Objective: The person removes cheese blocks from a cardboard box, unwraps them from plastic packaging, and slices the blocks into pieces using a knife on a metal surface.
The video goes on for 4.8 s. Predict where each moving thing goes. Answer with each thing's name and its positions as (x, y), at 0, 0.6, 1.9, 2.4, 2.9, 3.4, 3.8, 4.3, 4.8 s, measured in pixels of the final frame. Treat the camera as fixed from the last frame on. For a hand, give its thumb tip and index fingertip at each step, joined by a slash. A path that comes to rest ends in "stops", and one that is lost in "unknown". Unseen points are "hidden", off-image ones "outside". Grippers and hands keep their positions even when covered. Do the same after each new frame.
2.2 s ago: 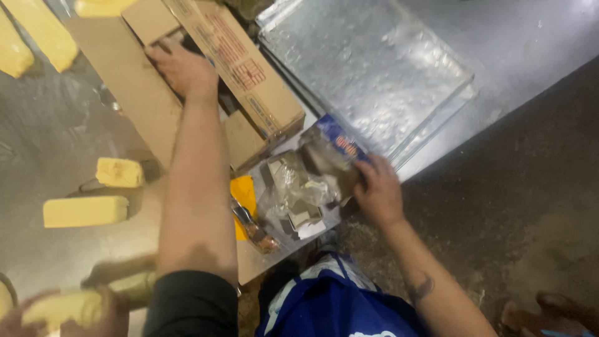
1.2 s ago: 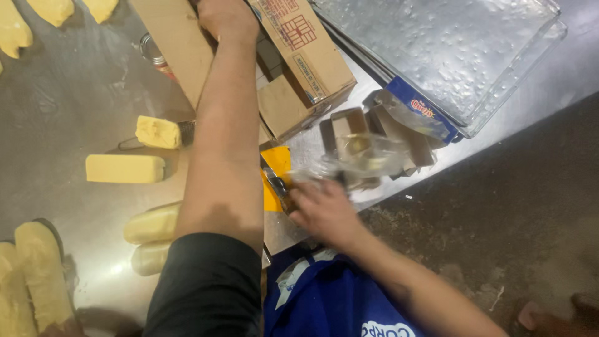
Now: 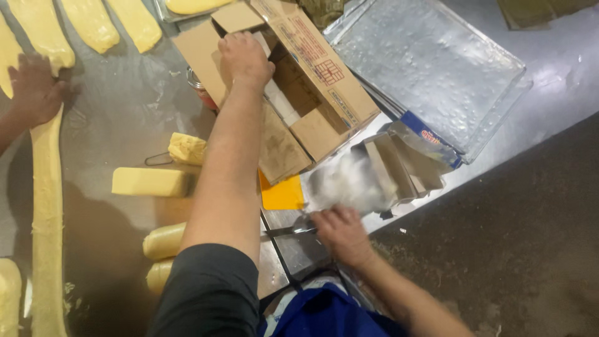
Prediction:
black-handled knife: (301, 228) (343, 220) (338, 201) (343, 254) (330, 282) (321, 285) (317, 290) (320, 286) (341, 269)
blue cheese carton lid: hidden hidden (255, 192) (300, 272) (306, 274) (309, 269) (309, 267) (309, 264) (315, 280)
brown cardboard carton tray: hidden hidden (251, 177) (296, 260) (305, 270) (309, 266) (309, 264) (309, 261) (313, 278)
bunch of empty trays and crumpled plastic: (354, 180) (375, 165) (404, 180) stops
left hand: (271, 66)/(246, 42) (260, 50)/(251, 34) (216, 202)/(189, 184) (269, 283)/(250, 253) (273, 290)/(276, 254) (280, 285)/(276, 250) (281, 283)/(276, 248) (280, 278)/(277, 246) (305, 281)/(283, 270)
right hand: (323, 227)/(315, 209) (354, 214)/(346, 200) (334, 220)/(327, 215) (360, 273)/(338, 248) (365, 296)/(333, 285) (364, 300)/(330, 290) (365, 309)/(325, 294) (365, 300)/(326, 288) (370, 292)/(337, 270)

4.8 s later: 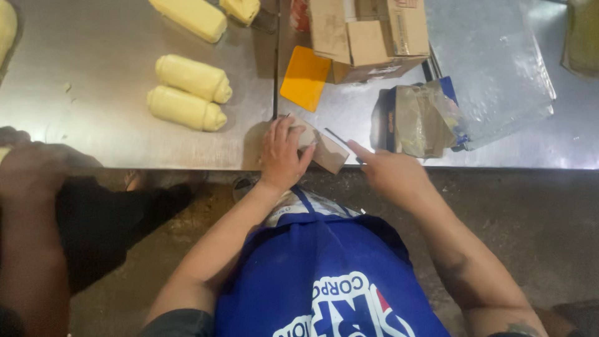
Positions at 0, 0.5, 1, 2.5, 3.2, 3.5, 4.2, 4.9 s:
black-handled knife: (348, 147) (335, 142) (366, 156) (338, 92) (356, 98) (368, 100) (362, 122) (362, 122)
blue cheese carton lid: (318, 149) (319, 151) (320, 147) (333, 158) (335, 172) (341, 170) (319, 136) (319, 142)
left hand: (309, 147)/(300, 123) (307, 152)/(301, 122) (312, 153)/(306, 121) (313, 116)/(346, 135) (323, 127)/(349, 147) (330, 130)/(354, 144) (307, 108)/(314, 116) (300, 124)/(314, 128)
right hand: (366, 168)/(350, 139) (349, 161)/(335, 136) (389, 178)/(368, 154) (334, 112)/(332, 102) (332, 124)/(342, 120) (343, 131)/(358, 126) (328, 148)/(341, 121) (328, 150)/(339, 125)

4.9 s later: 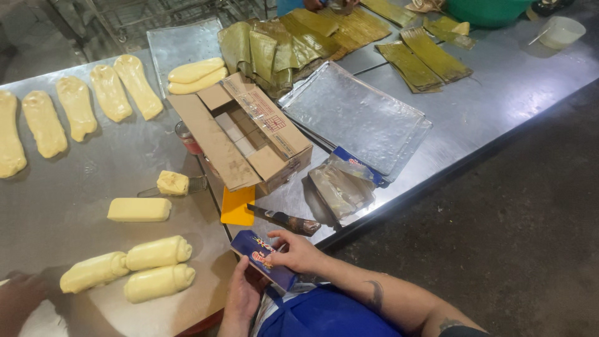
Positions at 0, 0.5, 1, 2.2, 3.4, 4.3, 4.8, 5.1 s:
blue cheese carton lid: (264, 259) (252, 257) (254, 250) (233, 226) (229, 255) (239, 261) (247, 252) (272, 203)
brown cardboard carton tray: hidden hidden (251, 258) (234, 236) (229, 265) (240, 272) (253, 274) (232, 283)
left hand: (243, 259)/(257, 251) (232, 257)/(250, 255) (243, 256)/(255, 255) (229, 243)/(222, 231) (226, 266)/(228, 259) (233, 270)/(249, 263) (238, 276)/(248, 260) (241, 276)/(255, 268)
right hand: (269, 262)/(269, 236) (270, 280)/(258, 249) (277, 277)/(258, 256) (267, 246)/(250, 227) (261, 263)/(247, 242) (266, 269)/(251, 250) (280, 255)/(264, 242) (310, 208)/(305, 187)

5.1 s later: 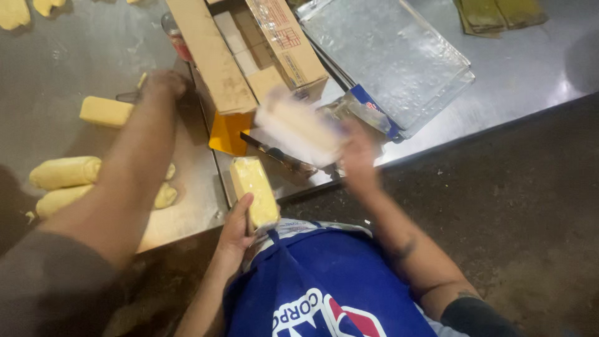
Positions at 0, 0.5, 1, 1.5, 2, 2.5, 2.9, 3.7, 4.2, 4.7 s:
black-handled knife: (278, 154) (278, 154) (278, 154) (278, 154) (226, 169) (271, 182) (286, 183) (310, 186) (319, 180) (307, 164)
blue cheese carton lid: (299, 128) (296, 59) stops
brown cardboard carton tray: (240, 197) (244, 178) (228, 185) (313, 101) stops
yellow cheese block: (256, 192) (264, 191) (271, 191) (288, 202) (212, 183) (212, 190) (222, 176) (233, 180) (253, 179) (238, 171)
clear plastic cheese wrapper: (256, 190) (264, 191) (272, 193) (288, 202) (212, 183) (212, 190) (222, 176) (230, 180) (251, 177) (236, 169)
left hand: (250, 195)/(266, 190) (263, 198)/(227, 177) (240, 183)/(224, 169) (286, 142)/(255, 123) (204, 179)/(193, 170) (203, 199)/(201, 162) (228, 188)/(214, 180) (220, 169)/(216, 170) (245, 162)/(237, 170) (228, 147)/(218, 152)
right hand: (342, 147)/(343, 122) (285, 156)/(278, 141) (272, 178)/(259, 184) (275, 204)/(275, 174) (254, 185)/(248, 159) (290, 201)/(284, 181) (292, 205)/(286, 186) (292, 207)/(285, 193) (288, 204)/(284, 188) (272, 188)/(267, 167)

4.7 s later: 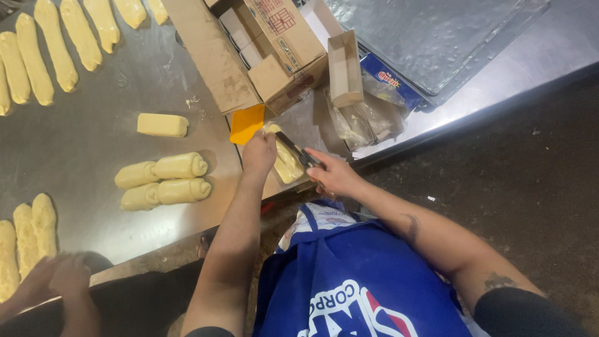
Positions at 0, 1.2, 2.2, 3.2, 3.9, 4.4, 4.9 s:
black-handled knife: (304, 157) (299, 181) (274, 174) (279, 189) (275, 170) (248, 178) (253, 160)
yellow cheese block: (285, 155) (269, 154) (264, 146) (280, 145) (270, 159) (276, 159) (280, 172)
clear plastic cheese wrapper: (283, 154) (269, 152) (264, 146) (280, 145) (270, 159) (276, 159) (277, 169)
left hand: (271, 134)/(265, 139) (263, 129)/(262, 135) (251, 148)/(251, 154) (265, 155)/(262, 162) (257, 149)/(257, 149) (265, 156)/(264, 157) (258, 160)/(259, 160)
right hand: (310, 172)/(306, 150) (321, 197)/(305, 178) (294, 183)/(285, 166) (313, 201)/(302, 182) (319, 178)/(305, 157) (314, 175)/(300, 157) (328, 145)/(320, 126)

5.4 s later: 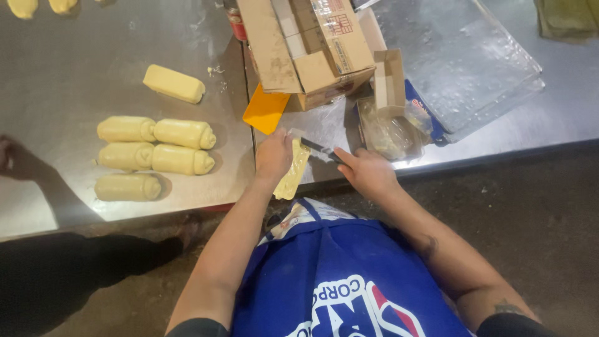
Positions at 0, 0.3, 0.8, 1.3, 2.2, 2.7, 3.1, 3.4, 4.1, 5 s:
black-handled knife: (329, 154) (315, 157) (312, 120) (343, 136) (343, 136) (343, 136) (343, 136) (343, 136) (343, 136) hidden
yellow cheese block: (293, 169) (289, 172) (295, 167) (288, 168) (303, 174) (319, 158) (324, 127) (318, 133) (316, 139) (319, 143)
clear plastic cheese wrapper: (293, 166) (288, 168) (293, 163) (283, 162) (297, 172) (294, 158) (296, 132) (304, 143) (300, 141) (295, 136)
left hand: (290, 132)/(285, 136) (277, 137)/(273, 140) (279, 142)/(279, 145) (259, 140)/(263, 144) (280, 128)/(286, 133) (296, 143)/(302, 143) (308, 156)/(297, 146) (285, 152)/(287, 146) (277, 151)/(279, 146) (296, 155)/(300, 151)
right hand: (340, 168)/(336, 149) (328, 170)/(323, 151) (330, 135)/(331, 122) (314, 148)/(319, 121) (295, 163)/(300, 135) (314, 138)/(322, 110) (314, 128)/(332, 103) (318, 124)/(340, 94) (319, 130)/(323, 110) (324, 132)/(337, 95)

